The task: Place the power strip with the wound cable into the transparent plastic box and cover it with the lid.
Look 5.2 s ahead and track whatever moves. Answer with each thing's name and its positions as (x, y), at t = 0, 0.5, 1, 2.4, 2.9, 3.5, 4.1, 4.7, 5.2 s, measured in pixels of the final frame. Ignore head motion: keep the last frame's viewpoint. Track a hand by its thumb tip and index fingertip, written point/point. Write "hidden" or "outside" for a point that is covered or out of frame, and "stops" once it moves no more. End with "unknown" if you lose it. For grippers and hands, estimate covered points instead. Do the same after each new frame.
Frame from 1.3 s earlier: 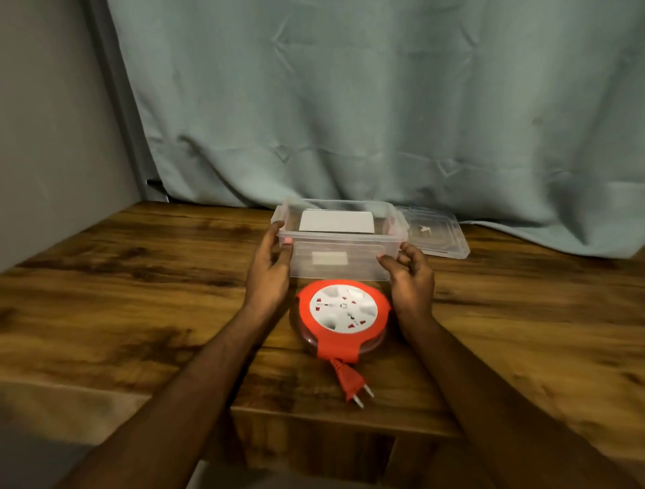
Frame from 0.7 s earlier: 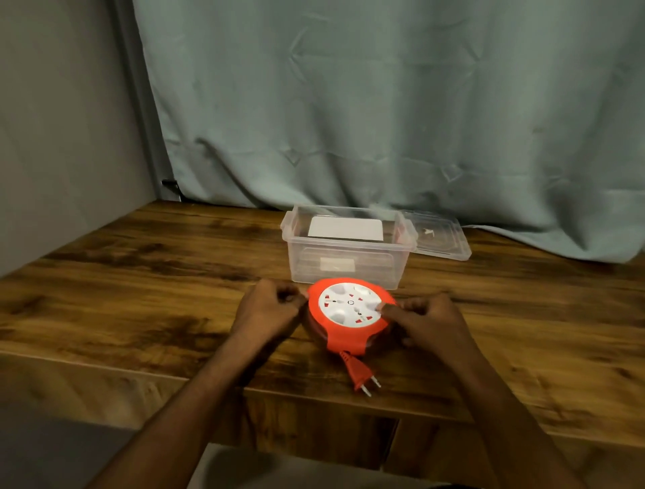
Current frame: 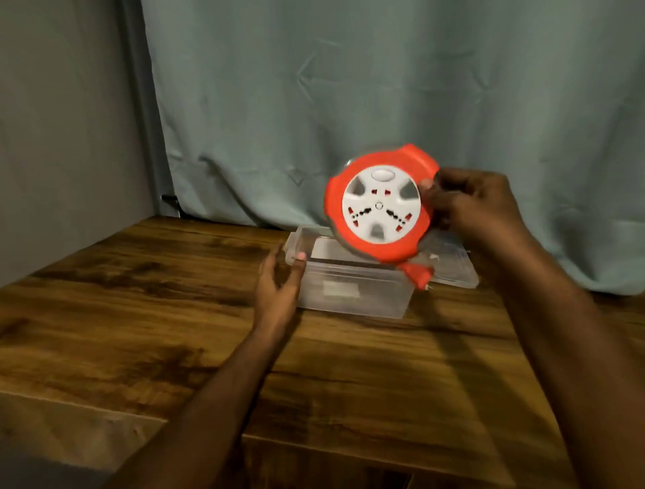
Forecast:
round red and white power strip reel: (380, 205) (342, 241) (342, 266) (358, 277) stops
transparent plastic lid: (445, 261) (445, 261) (445, 261) (420, 222) (378, 191) (372, 248) (368, 249) stops
left hand: (306, 254)/(284, 240) (327, 276)/(286, 242) (327, 277)/(287, 244) (323, 272)/(313, 245) (347, 292)/(310, 254) (341, 292)/(290, 244) (342, 292)/(299, 245) (324, 270)/(300, 243) (309, 241)/(306, 254)
right hand: (419, 184)/(415, 190) (358, 213)/(357, 215) (357, 242)/(367, 231) (445, 206)/(439, 196) (457, 175)/(449, 177) (432, 245)/(437, 249) (411, 238)/(422, 247) (411, 249)/(421, 252) (414, 245)/(421, 245)

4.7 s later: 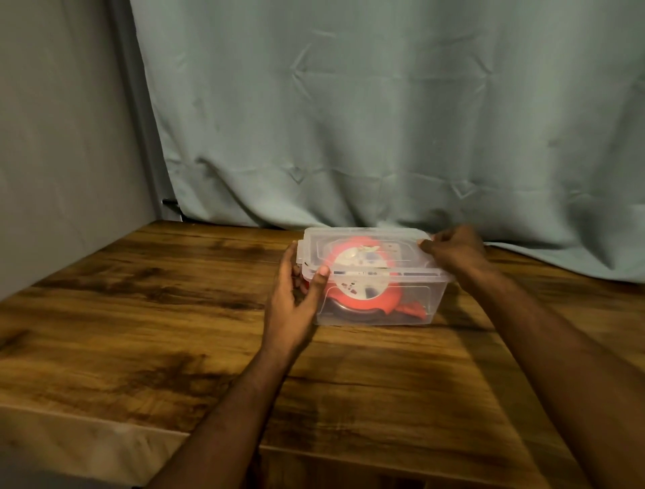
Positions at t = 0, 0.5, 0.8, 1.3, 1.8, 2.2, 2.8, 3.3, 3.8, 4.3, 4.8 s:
round red and white power strip reel: (362, 274) (362, 274) (362, 274) (362, 274) (362, 274) (362, 274) (362, 274) (362, 274) (368, 271) (356, 237) (354, 224)
transparent plastic box: (373, 280) (373, 280) (373, 280) (373, 280) (373, 280) (373, 280) (373, 280) (373, 280) (374, 280) (362, 244) (360, 230)
transparent plastic lid: (372, 250) (372, 250) (375, 249) (375, 250) (377, 250) (372, 250) (370, 251) (372, 249) (378, 250) (364, 217) (361, 205)
left hand: (326, 267)/(301, 241) (310, 238)/(308, 251) (340, 238)/(324, 225) (315, 242)/(313, 229) (313, 241)/(311, 223) (320, 238)/(318, 227) (311, 248)/(311, 251) (310, 245)/(302, 248) (346, 268)/(330, 275) (340, 258)/(332, 220) (343, 247)/(333, 213)
right hand: (417, 242)/(428, 245) (420, 238)/(427, 238) (418, 245)/(416, 227) (423, 239)/(421, 225) (419, 245)/(432, 257) (443, 239)/(443, 237) (437, 242)/(435, 241) (435, 239)/(434, 232) (409, 268)/(416, 283) (392, 234)/(390, 227) (387, 222)/(388, 222)

